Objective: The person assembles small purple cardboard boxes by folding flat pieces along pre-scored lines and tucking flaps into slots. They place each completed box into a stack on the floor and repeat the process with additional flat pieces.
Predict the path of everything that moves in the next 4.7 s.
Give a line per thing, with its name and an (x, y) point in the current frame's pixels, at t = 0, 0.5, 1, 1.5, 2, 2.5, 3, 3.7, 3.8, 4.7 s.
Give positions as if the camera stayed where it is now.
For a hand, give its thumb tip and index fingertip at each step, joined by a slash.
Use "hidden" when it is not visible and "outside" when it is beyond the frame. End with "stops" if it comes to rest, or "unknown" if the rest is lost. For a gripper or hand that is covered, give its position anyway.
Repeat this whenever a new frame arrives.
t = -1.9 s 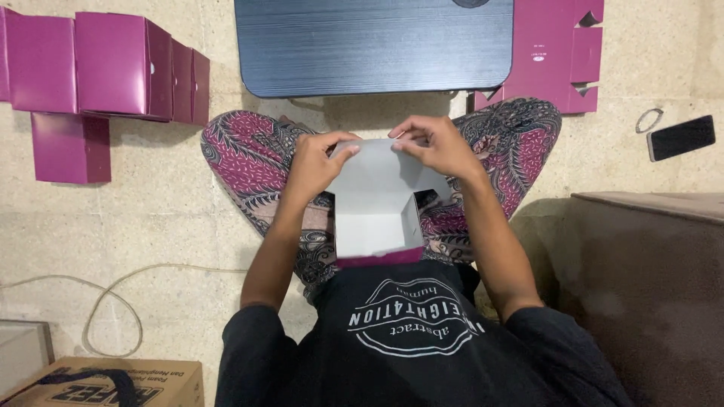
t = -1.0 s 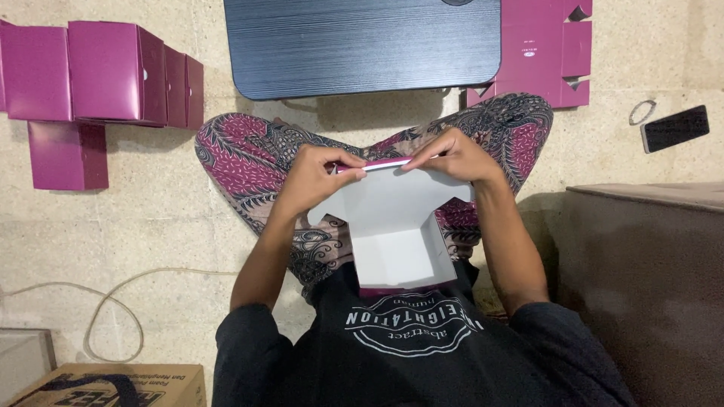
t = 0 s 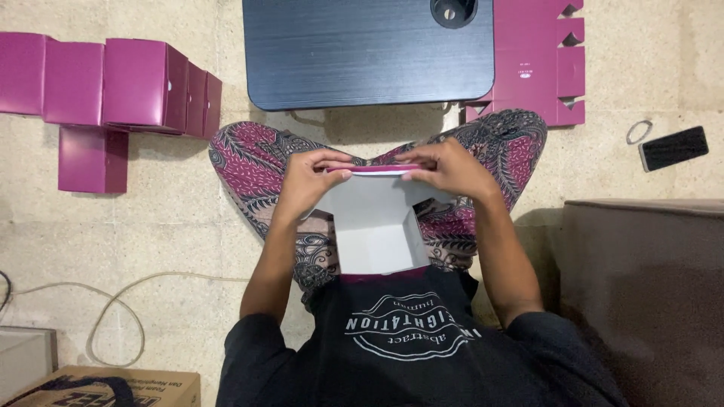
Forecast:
purple cardboard box: (379, 226) (362, 54) (349, 55) (348, 57) (346, 58) (355, 59) (357, 59) (367, 57) (371, 56) (373, 58)
left hand: (352, 177)/(351, 156) (300, 32)/outside (294, 30)/(299, 48) (286, 49)/(291, 45) (288, 48)/(288, 42) (306, 77)/(300, 38) (303, 78)/(299, 37) (317, 85)/(306, 44) (323, 87)/(310, 48) (331, 85)/(313, 41)
right hand: (403, 178)/(401, 172) (434, 17)/(419, 35) (400, 26)/(410, 48) (405, 34)/(411, 45) (402, 38)/(409, 46) (409, 28)/(410, 32) (417, 24)/(415, 31) (414, 54)/(420, 17) (417, 47)/(420, 13) (426, 24)/(424, 8)

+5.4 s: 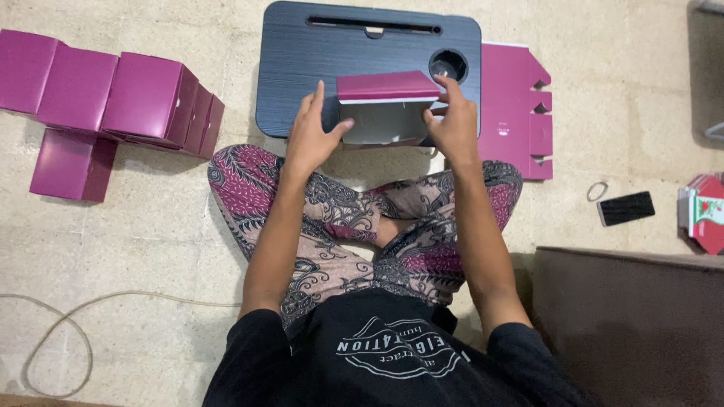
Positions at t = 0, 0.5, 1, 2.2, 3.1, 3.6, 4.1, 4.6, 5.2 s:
purple cardboard box: (385, 109) (387, 104) (389, 102) (395, 99) (394, 99) (387, 95) (383, 91) (385, 95) (386, 101)
left hand: (353, 124)/(320, 85) (357, 111)/(311, 73) (346, 112)/(330, 74) (348, 113)/(332, 77) (365, 98)/(326, 46) (366, 108)/(372, 96) (359, 118)/(364, 112) (363, 126)/(365, 117) (348, 111)/(338, 87)
right hand: (428, 114)/(436, 76) (423, 110)/(444, 73) (432, 94)/(433, 90) (441, 84)/(440, 85) (416, 113)/(456, 62) (413, 108)/(413, 95) (408, 119)/(408, 111) (407, 122)/(409, 112) (418, 114)/(425, 90)

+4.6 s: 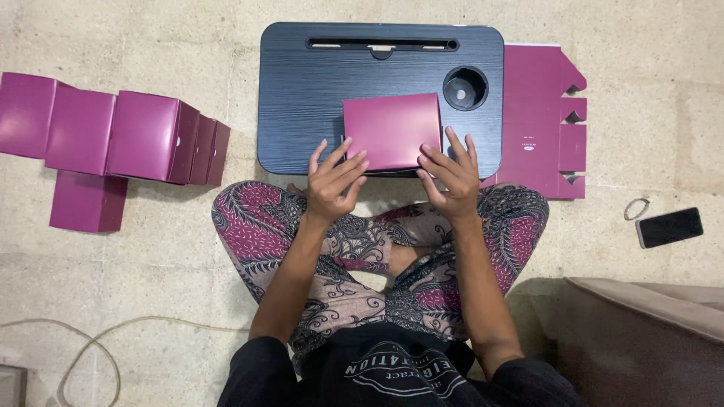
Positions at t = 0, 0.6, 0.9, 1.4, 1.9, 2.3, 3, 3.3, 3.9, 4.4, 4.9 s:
purple cardboard box: (393, 135) (393, 143) (325, 212) (159, 261) (39, 228) (46, 202) (51, 197) (58, 196) stops
left hand: (367, 175)/(369, 166) (350, 163)/(339, 134) (307, 259)/(266, 216) (153, 314)/(118, 302) (36, 261)/(30, 270) (38, 226)/(31, 238) (57, 220)/(56, 228) (73, 239)/(62, 253) (201, 249)/(178, 251) (222, 244)/(194, 240) (297, 223)/(299, 216)
right hand: (416, 168)/(418, 158) (428, 162)/(436, 133) (368, 215)/(365, 176) (281, 254)/(274, 225) (290, 228)/(282, 215) (297, 216)/(290, 208) (272, 229)/(262, 221) (125, 335)/(96, 344) unknown

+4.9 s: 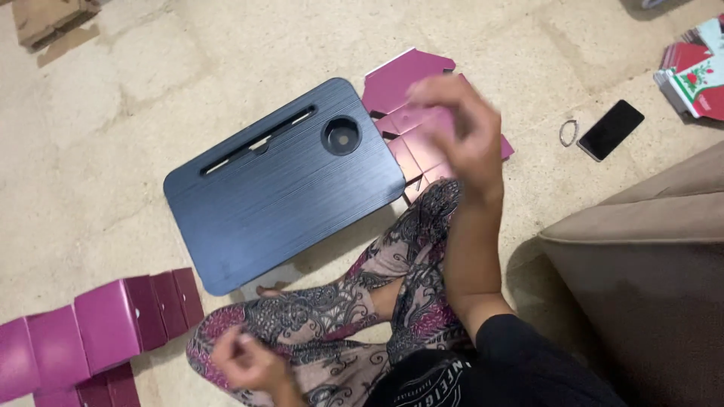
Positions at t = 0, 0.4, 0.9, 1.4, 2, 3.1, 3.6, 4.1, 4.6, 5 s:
flat purple and white box blank: (424, 124) (424, 124) (429, 115) (433, 109) (437, 104) (532, 83) (303, 106) (308, 162) (280, 184) (277, 187)
left hand: (241, 335)/(238, 329) (439, 199)/(430, 178) (429, 168)/(396, 157) (433, 159)/(400, 145) (432, 154)/(399, 144) (510, 149)/(525, 147) (447, 203)/(432, 156) (353, 207)/(333, 182) (270, 168)/(255, 142) (279, 254)/(252, 227)
right hand: (422, 118)/(414, 100) (452, 118)/(470, 101) (464, 114)/(486, 101) (466, 115)/(490, 103) (472, 103)/(486, 107) (490, 92)/(493, 71) (362, 123)/(356, 120) (376, 98)/(368, 84) (303, 294)/(292, 246) (262, 174)/(288, 135)

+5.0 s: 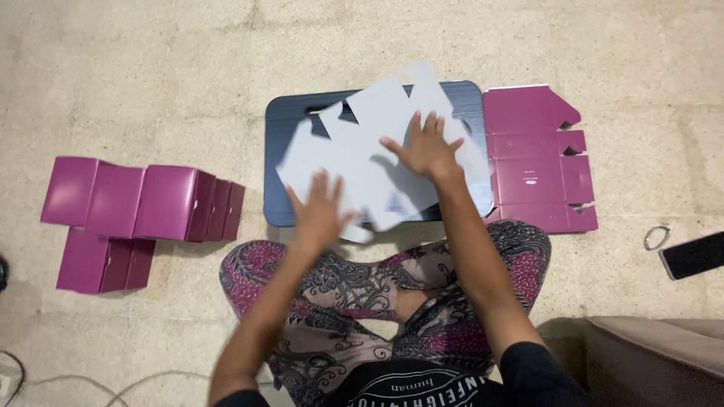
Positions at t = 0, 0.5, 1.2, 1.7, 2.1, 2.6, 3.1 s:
flat purple and white box blank: (382, 156) (370, 181) (346, 210) (350, 191) (371, 179) (369, 198) (367, 207)
left hand: (355, 216)/(342, 180) (338, 187)/(319, 162) (286, 240)/(232, 214) (329, 121)/(340, 86) (376, 105)/(377, 95) (383, 168)/(381, 148) (380, 178)/(374, 147)
right hand: (383, 138)/(417, 114) (397, 183)/(417, 148) (429, 234)/(410, 225) (364, 260)/(351, 235) (351, 198)/(359, 163) (352, 187)/(367, 166) (362, 247)/(362, 217)

